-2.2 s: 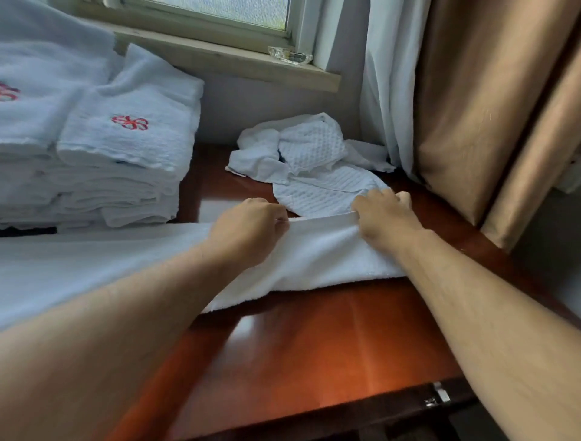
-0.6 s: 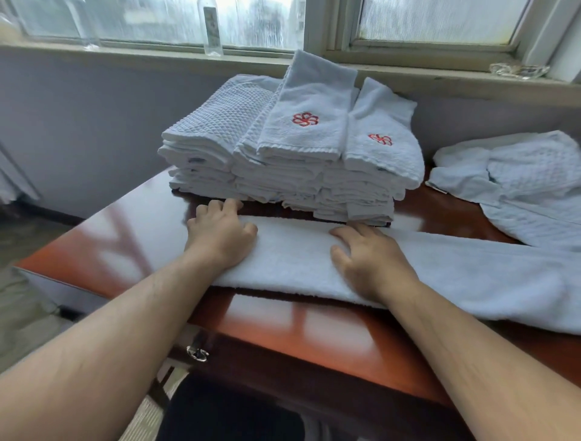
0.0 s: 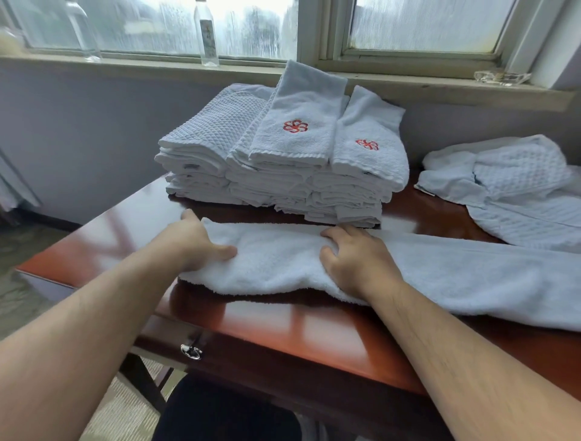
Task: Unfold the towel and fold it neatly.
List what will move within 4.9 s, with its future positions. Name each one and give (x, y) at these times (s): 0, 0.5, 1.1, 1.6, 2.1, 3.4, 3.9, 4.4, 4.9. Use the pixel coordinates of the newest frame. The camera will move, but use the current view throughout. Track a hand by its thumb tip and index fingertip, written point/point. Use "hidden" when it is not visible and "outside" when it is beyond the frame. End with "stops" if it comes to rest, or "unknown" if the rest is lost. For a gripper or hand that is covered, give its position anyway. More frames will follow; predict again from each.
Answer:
white hand towel with red flower logo: (431, 271) (438, 272) (487, 268) (555, 269) (576, 280) (519, 299) (442, 291) (433, 274) (405, 280)
left hand: (234, 248)/(187, 221) (235, 189)/(250, 197) (518, 164)/(536, 172) (487, 243)/(499, 236) (508, 259)/(517, 251) (416, 265)/(379, 202) (366, 249)/(381, 217) (352, 177)/(351, 133) (376, 258)/(353, 219)
right hand: (329, 245)/(322, 229) (337, 231)/(331, 232) outside/(498, 235) outside outside (502, 273)/(523, 258) (398, 252)/(405, 232) (399, 220)/(400, 224) (424, 234)/(419, 243)

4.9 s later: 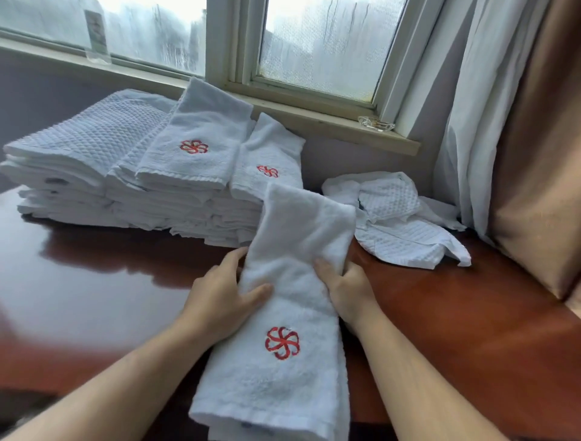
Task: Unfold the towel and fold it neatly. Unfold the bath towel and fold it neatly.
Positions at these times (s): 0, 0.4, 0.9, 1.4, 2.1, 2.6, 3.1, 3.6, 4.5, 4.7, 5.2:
white hand towel with red flower logo: (289, 309) (287, 307) (209, 165) (143, 124) (148, 136) (111, 120) stops
white waffle-textured bath towel: (401, 223) (401, 223) (401, 223) (401, 223) (401, 223) (401, 223) (401, 223) (388, 227) (368, 254) (371, 262) (375, 265)
left hand: (272, 284)/(251, 245) (270, 292)/(268, 283) (152, 193)/(165, 190) (74, 102)/(67, 118) (126, 143)/(93, 116) (232, 172)/(234, 165) (351, 239)/(341, 228) (355, 226)/(354, 219) (358, 224)/(355, 203) (350, 242)/(371, 224) (381, 242)/(362, 217)
right hand: (315, 258)/(311, 266) (303, 259)/(302, 254) (210, 102)/(210, 101) (150, 87)/(162, 94) (168, 120)/(164, 123) (321, 214)/(316, 208) (396, 241)/(420, 233) (391, 237)/(391, 254) (397, 217)/(383, 240) (416, 217)/(395, 228) (435, 211)/(421, 232)

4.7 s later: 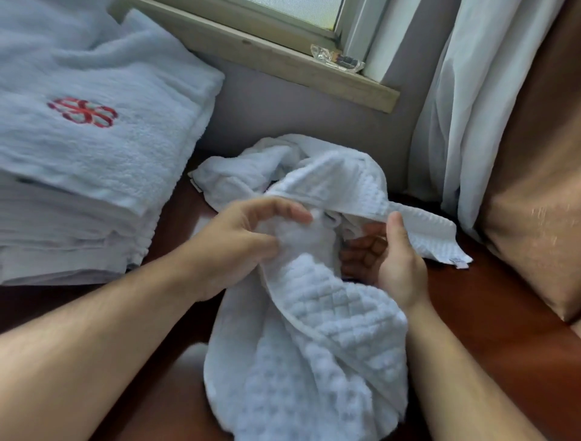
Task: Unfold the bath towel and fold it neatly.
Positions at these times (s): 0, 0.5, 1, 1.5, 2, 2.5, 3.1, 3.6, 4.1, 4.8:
white waffle-textured bath towel: (313, 286) (318, 297) (312, 289) (168, 301) (216, 311) (245, 299) (238, 304) (221, 330) outside (230, 369)
left hand: (274, 259)/(313, 226) (329, 258)/(301, 209) (285, 244)/(301, 167) (163, 216)/(248, 88) (67, 264)/(159, 107) (197, 273)/(211, 158) (52, 218)/(132, 88) (116, 338)/(160, 316) outside outside/(94, 410)
right hand: (391, 209)/(356, 225) (426, 201)/(400, 239) (405, 206)/(339, 228) (386, 172)/(331, 208) (340, 257)/(313, 267) (329, 266)/(332, 261) (369, 216)/(368, 233) (340, 315)/(366, 311) (346, 382)/(338, 383) (248, 339)/(281, 333)

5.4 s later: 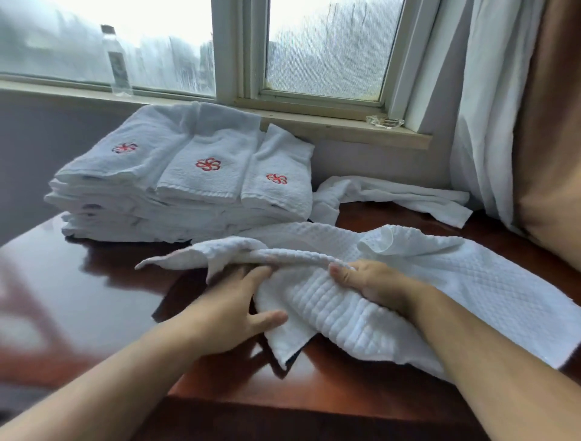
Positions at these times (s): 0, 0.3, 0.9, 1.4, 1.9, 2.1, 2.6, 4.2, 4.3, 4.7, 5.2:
white waffle-textured bath towel: (372, 296) (354, 300) (296, 335) (327, 331) (347, 331) (379, 342) (383, 345) (376, 322) (381, 332) (397, 353) (385, 336)
left hand: (286, 312)/(276, 266) (262, 274)/(260, 282) (172, 298)/(163, 301) (268, 320)/(263, 280) (306, 290)/(298, 275) (349, 276)/(348, 267) (338, 261)/(342, 240) (344, 258)/(344, 250) (351, 254)/(354, 250) (373, 280)/(378, 282) (354, 250)/(356, 249)
right hand: (326, 265)/(329, 292) (324, 255)/(316, 283) (250, 293)/(247, 289) (370, 283)/(386, 273) (390, 258)/(399, 261) (446, 269)/(479, 279) (383, 237)/(410, 249) unknown

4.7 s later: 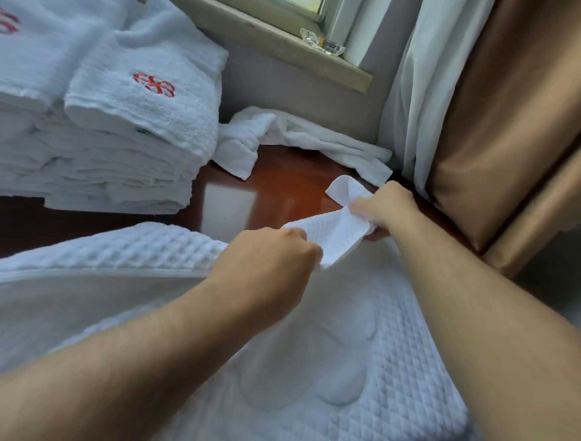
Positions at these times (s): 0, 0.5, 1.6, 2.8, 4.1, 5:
white waffle-textured bath towel: (313, 336) (301, 317) (290, 298) (296, 315) (310, 311) (310, 326)
left hand: (297, 257)/(302, 259) (276, 215)/(278, 214) (247, 205)/(239, 195) (268, 185)/(260, 192) (289, 209)/(286, 214) (299, 255)/(304, 255)
right hand: (355, 207)/(370, 209) (398, 171)/(385, 171) (355, 174)/(351, 169) (420, 181)/(415, 168) (420, 174)/(412, 186) (411, 198)/(423, 215)

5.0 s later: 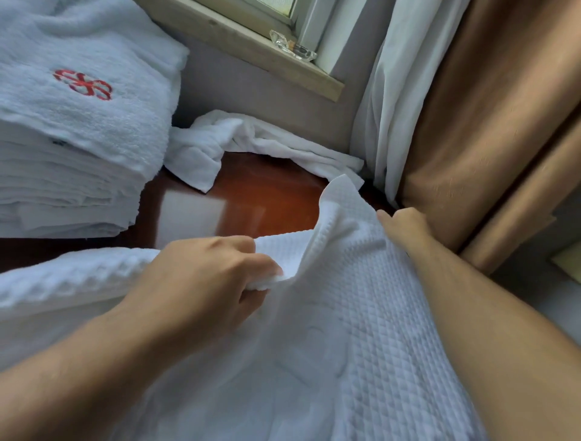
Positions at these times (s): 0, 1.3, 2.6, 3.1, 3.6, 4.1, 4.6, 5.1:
white waffle-textured bath towel: (277, 355) (297, 390) (272, 351) (231, 405) outside (153, 402) outside outside
left hand: (260, 286)/(267, 284) (280, 356)/(315, 352) (265, 307)/(286, 249) outside outside outside outside outside
right hand: (382, 210)/(394, 228) (459, 260)/(481, 252) (334, 225)/(324, 229) (71, 373)/(110, 233) (90, 324)/(102, 250) (74, 278)/(111, 225) outside/(9, 340) (45, 384)/outside

